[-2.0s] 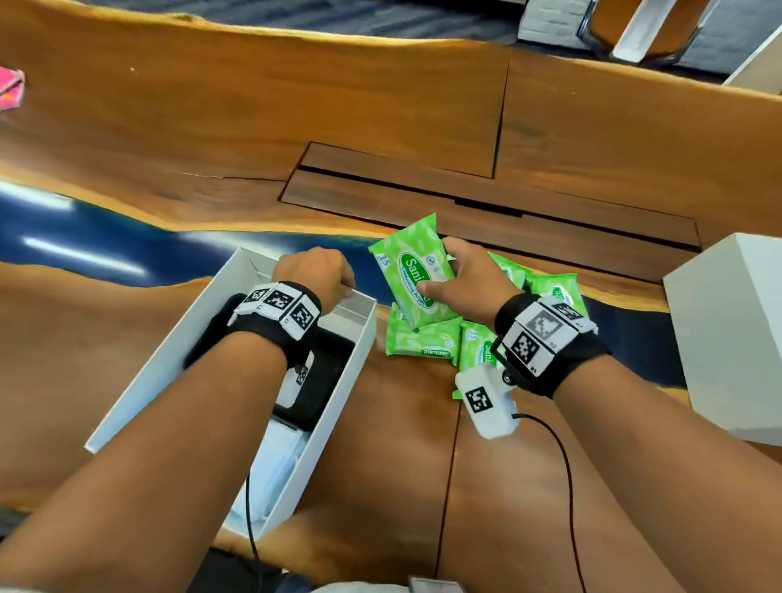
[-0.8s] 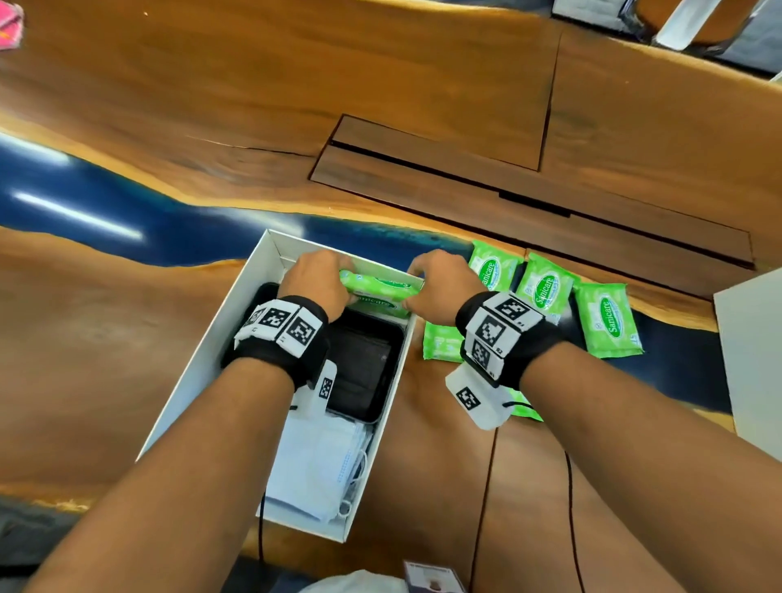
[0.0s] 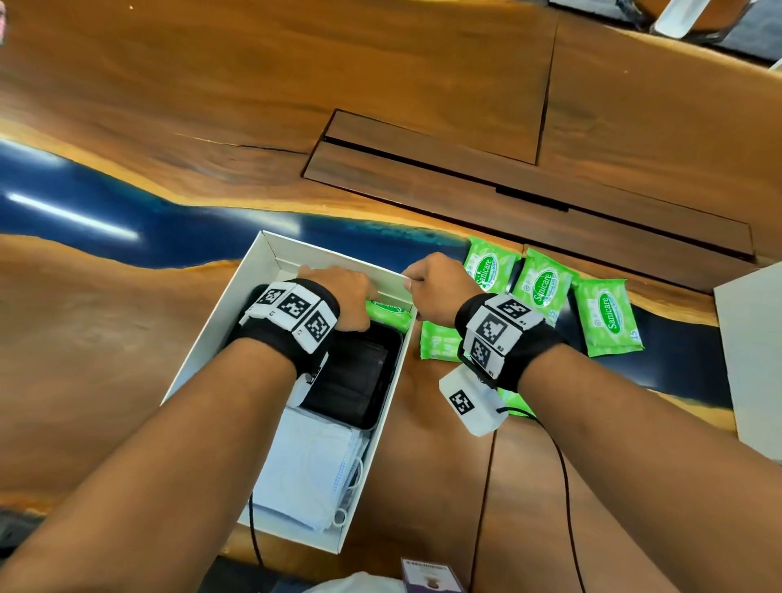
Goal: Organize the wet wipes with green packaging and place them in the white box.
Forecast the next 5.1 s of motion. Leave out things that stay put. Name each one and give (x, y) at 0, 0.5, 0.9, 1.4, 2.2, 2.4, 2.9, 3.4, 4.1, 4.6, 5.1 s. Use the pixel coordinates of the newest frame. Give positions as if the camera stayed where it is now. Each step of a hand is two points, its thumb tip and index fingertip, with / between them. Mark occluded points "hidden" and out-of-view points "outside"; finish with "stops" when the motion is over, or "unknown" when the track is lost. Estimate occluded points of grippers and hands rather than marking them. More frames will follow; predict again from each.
green wet wipes pack: (385, 315) (401, 322) (381, 315) stops
green wet wipes pack: (516, 405) (516, 405) (516, 405) (550, 380) (574, 362) (595, 346) (514, 296) (363, 260) (365, 282) (368, 293) (380, 294)
left hand: (358, 315)/(384, 300) (373, 320)/(406, 315) (369, 305)/(399, 290) (525, 362)/(513, 356) (545, 370)/(527, 355) (546, 332)/(523, 283) (468, 273)/(484, 236) (338, 255)/(346, 226) (338, 277)/(344, 256) (352, 290)/(355, 275) (354, 269)/(345, 278)
right hand: (412, 282)/(416, 304) (413, 286)/(411, 304) (484, 297)/(496, 313) (531, 382)/(557, 358) (550, 361)/(564, 358) (557, 339)/(563, 326) (493, 282)/(489, 250) (388, 270)/(382, 255) (422, 297)/(406, 273) (430, 289)/(416, 303) (417, 286)/(408, 304)

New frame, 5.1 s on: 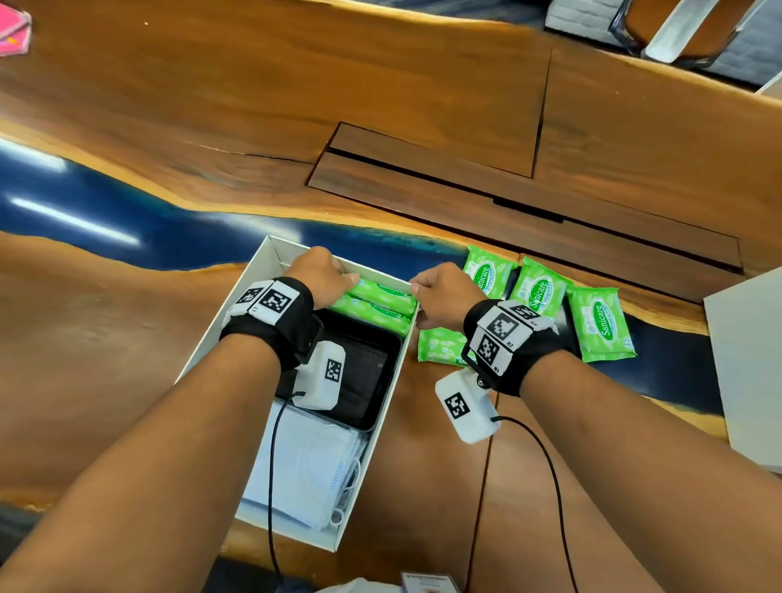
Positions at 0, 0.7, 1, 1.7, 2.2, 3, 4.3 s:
green wet wipes pack: (442, 346) (442, 346) (442, 346) (442, 346) (484, 364) (497, 342) (317, 249)
left hand: (357, 272)/(347, 281) (411, 298)/(366, 301) (411, 304)/(369, 298) (398, 260)/(357, 266) (499, 336)/(494, 315) (500, 358)/(488, 324) (281, 240)/(314, 224)
right hand: (417, 289)/(408, 307) (415, 287)/(410, 306) (414, 286)/(410, 305) (463, 306)/(465, 321) (491, 352)/(485, 331) (505, 365)/(489, 315) (380, 258)/(379, 248)

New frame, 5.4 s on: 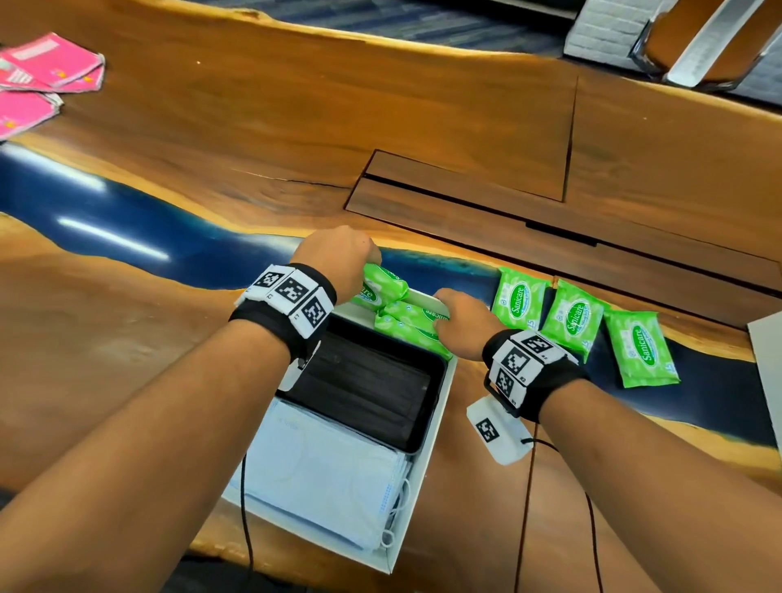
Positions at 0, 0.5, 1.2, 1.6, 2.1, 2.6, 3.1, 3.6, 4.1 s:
green wet wipes pack: (380, 286) (381, 290) (375, 295) (382, 300) (363, 285) (370, 284) stops
left hand: (353, 268)/(379, 261) (352, 288)/(371, 265) (354, 282)/(379, 264) (366, 298)/(385, 290) (356, 306)/(344, 309) (373, 317)/(351, 322) (372, 302)/(367, 303) (457, 285)/(448, 287) (580, 335)/(576, 323)
right hand: (444, 320)/(434, 315) (451, 320)/(438, 316) (449, 318)/(439, 313) (446, 317)/(438, 312) (446, 317)/(438, 314) (444, 317)/(437, 313) (439, 314)/(439, 312) (502, 315)/(501, 300) (607, 352)/(609, 340)

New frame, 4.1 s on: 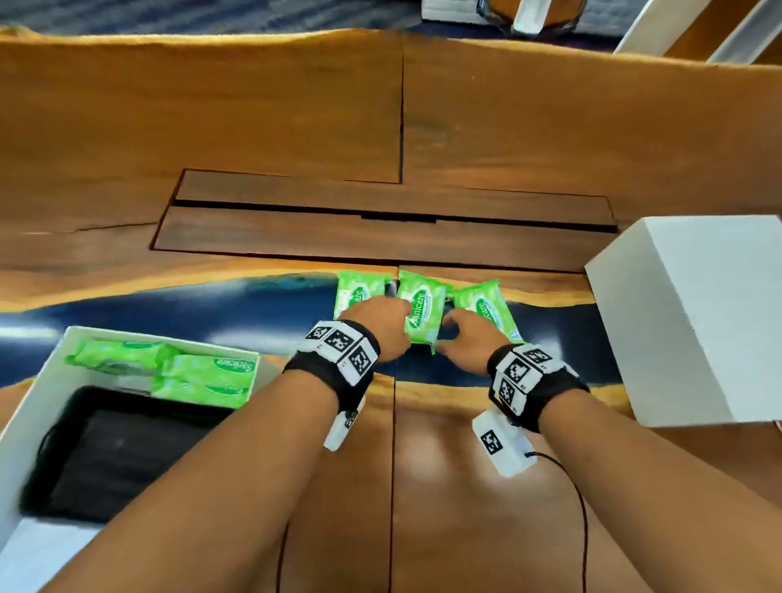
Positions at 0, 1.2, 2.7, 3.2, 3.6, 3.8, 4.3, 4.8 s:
green wet wipes pack: (486, 311) (426, 307) (87, 358) (107, 364) (111, 364) (112, 371) (107, 376) (123, 363)
left hand: (406, 335)/(407, 319) (417, 326)/(413, 302) (60, 370)/(84, 328) (76, 381)/(103, 324) (66, 365)/(86, 319) (78, 366)/(105, 337) (81, 377)/(103, 361) (77, 366)/(101, 343)
right hand: (442, 341)/(448, 325) (430, 306)/(443, 287) (103, 374)/(104, 363) (129, 380)/(128, 362) (135, 382)/(136, 372) (145, 386)/(132, 377) (137, 387)/(128, 366) (185, 378)/(166, 333)

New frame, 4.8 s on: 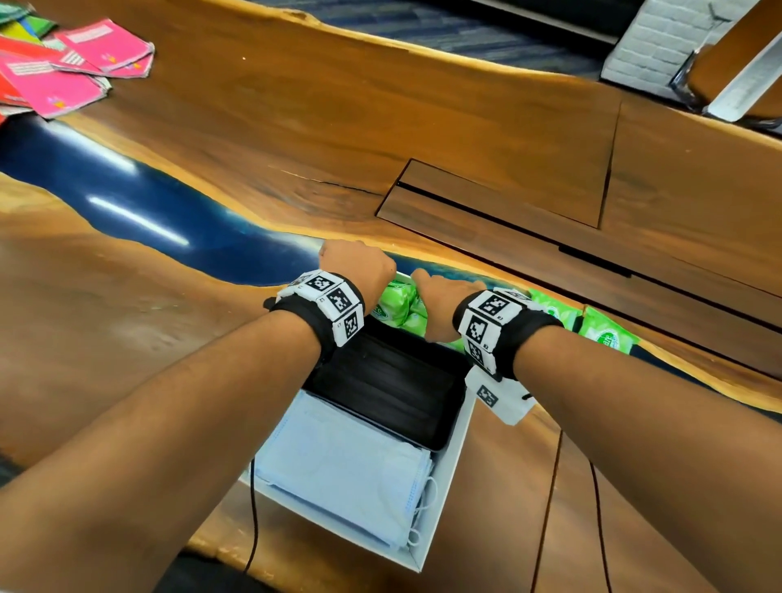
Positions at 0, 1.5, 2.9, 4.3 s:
green wet wipes pack: (555, 311) (555, 311) (564, 331) (549, 315)
green wet wipes pack: (607, 333) (607, 333) (607, 333) (628, 395)
green wet wipes pack: (393, 302) (394, 315) (371, 306) (371, 306)
left hand: (361, 291)/(375, 280) (366, 300)/(375, 302) (579, 340)/(574, 327) (622, 420)/(619, 367)
right hand: (430, 333)/(421, 290) (429, 338)/(425, 300) (568, 342)/(570, 333) (637, 392)/(626, 370)

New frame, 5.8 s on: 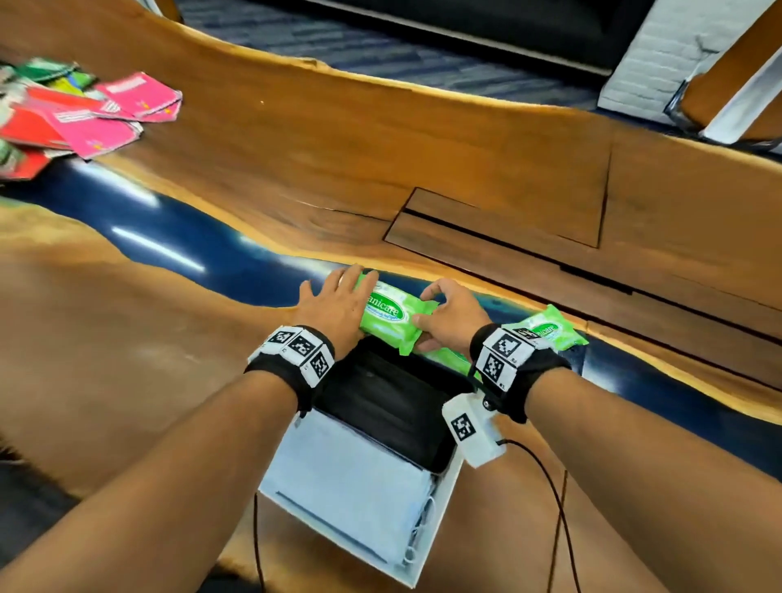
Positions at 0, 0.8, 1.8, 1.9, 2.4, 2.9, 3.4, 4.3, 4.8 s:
green wet wipes pack: (547, 331) (547, 331) (547, 331) (547, 331) (547, 331) (547, 331) (556, 331) (565, 351) (534, 317)
green wet wipes pack: (390, 312) (391, 314) (393, 315) (394, 316) (392, 316) (419, 306) stops
left hand: (362, 329)/(369, 269) (377, 337)/(363, 268) (377, 343)/(367, 275) (379, 341)/(368, 273) (373, 349)/(385, 264) (429, 362)/(448, 271) (564, 357)/(544, 320) (553, 377)/(556, 333) (506, 344)/(530, 293)
right hand: (415, 316)/(421, 300) (411, 305)/(425, 296) (421, 305)/(441, 315) (420, 305)/(442, 316) (427, 291)/(451, 316) (493, 301)/(505, 322) (560, 348)/(565, 339) (583, 385)/(578, 328) (540, 359)/(559, 319)

